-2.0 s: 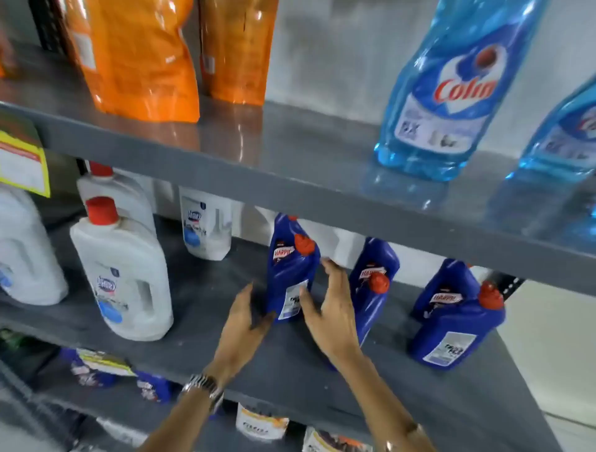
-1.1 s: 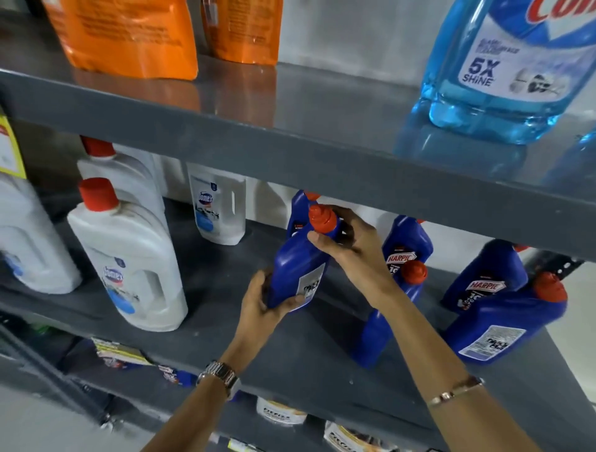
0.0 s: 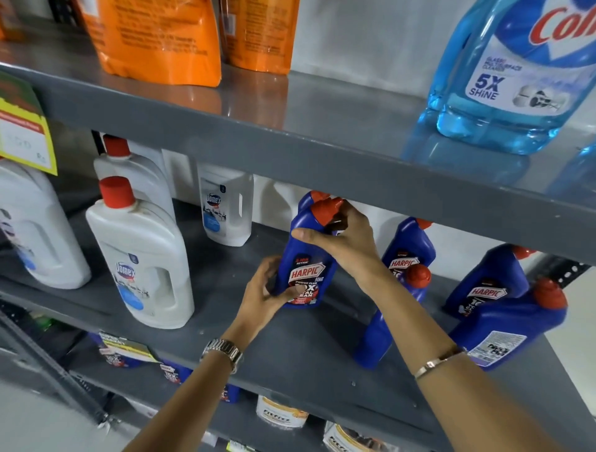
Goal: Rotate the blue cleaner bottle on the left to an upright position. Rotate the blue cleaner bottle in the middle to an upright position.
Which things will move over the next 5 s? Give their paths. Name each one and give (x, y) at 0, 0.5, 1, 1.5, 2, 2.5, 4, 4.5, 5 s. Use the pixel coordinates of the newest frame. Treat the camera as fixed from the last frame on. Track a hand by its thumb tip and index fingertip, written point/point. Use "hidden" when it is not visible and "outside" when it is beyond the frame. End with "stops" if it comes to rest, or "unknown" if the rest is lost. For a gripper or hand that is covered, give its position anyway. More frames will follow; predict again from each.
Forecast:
blue Harpic cleaner bottle: (308, 258) (302, 277) stops
blue Harpic cleaner bottle: (385, 322) (385, 322) (385, 322) (407, 320) (440, 321) (448, 329) (399, 310) stops
blue Harpic cleaner bottle: (508, 328) (508, 328) (508, 328) (508, 328) (508, 328) (508, 328) (508, 328) (506, 329) (531, 332)
left hand: (302, 291)/(289, 261) (294, 304)/(286, 276) (291, 307)/(273, 274) (394, 361)/(374, 324) (408, 348)/(397, 313) (404, 335)/(385, 302) (386, 339)/(376, 302) (488, 374)/(471, 329) (518, 351)/(499, 319)
right hand: (293, 232)/(312, 215) (278, 250)/(306, 236) (312, 261)/(328, 233) (404, 293)/(414, 268) (443, 284)/(457, 254) (443, 284)/(458, 278) (390, 289)/(410, 276) (531, 307)/(563, 297) (564, 309)/(573, 292)

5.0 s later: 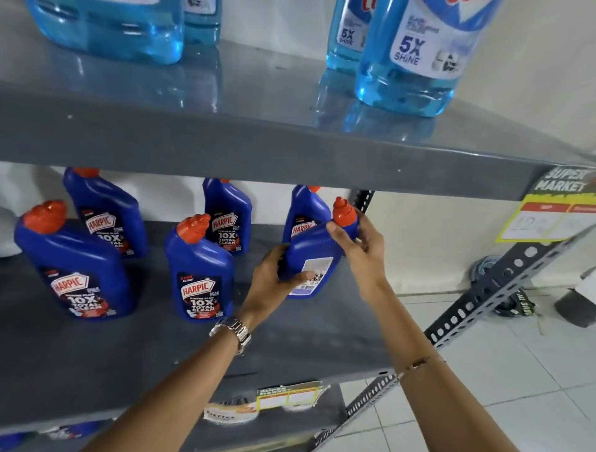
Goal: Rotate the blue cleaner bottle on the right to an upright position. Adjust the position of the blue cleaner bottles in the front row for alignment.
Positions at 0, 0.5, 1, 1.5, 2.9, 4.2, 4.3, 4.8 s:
blue Harpic cleaner bottle: (76, 266) (76, 266) (76, 266) (76, 266) (75, 273) (52, 321) stops
blue Harpic cleaner bottle: (317, 253) (311, 251) (310, 247) (309, 259) stops
left hand: (312, 273)/(299, 249) (300, 267)/(278, 253) (320, 286)/(301, 250) (306, 281)/(296, 256) (38, 279)/(76, 276) (124, 393)/(125, 375) (168, 345)/(160, 315) (174, 307)/(175, 295)
right hand: (329, 226)/(336, 209) (325, 208)/(330, 209) (324, 231)/(318, 215) (302, 242)/(321, 225) (102, 268)/(102, 268) (227, 316)/(229, 308) (237, 305)/(243, 287) (222, 308)/(225, 287)

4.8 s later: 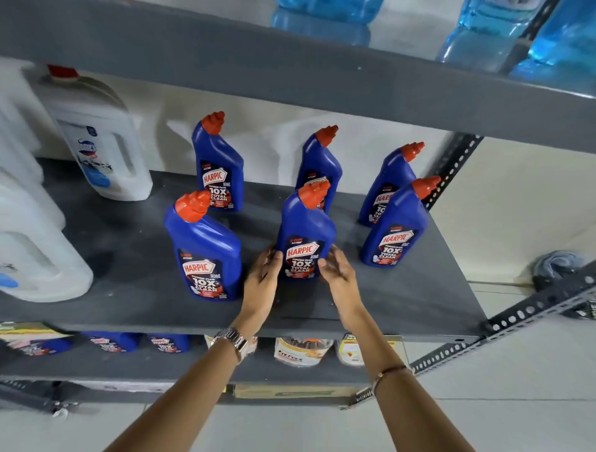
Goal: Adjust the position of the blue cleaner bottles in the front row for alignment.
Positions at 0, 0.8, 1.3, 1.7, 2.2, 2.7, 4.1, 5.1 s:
blue Harpic cleaner bottle: (305, 235) (306, 257) (302, 258) (302, 258) (302, 258) (302, 258) (309, 260) (320, 264)
blue Harpic cleaner bottle: (399, 226) (399, 226) (399, 226) (400, 226) (407, 256) (408, 272) (421, 274) (421, 274)
left hand: (280, 254)/(281, 245) (282, 279)/(280, 265) (372, 287)/(367, 261) (390, 241)/(379, 232) (388, 276)/(378, 264) (388, 309)/(376, 280) (291, 285)/(282, 263) (193, 277)/(166, 250)
right hand: (319, 261)/(321, 244) (321, 283)/(322, 264) (400, 272)/(413, 262) (400, 252)/(402, 240) (407, 285)/(408, 270) (403, 311)/(408, 287) (317, 290)/(324, 269) (222, 278)/(237, 256)

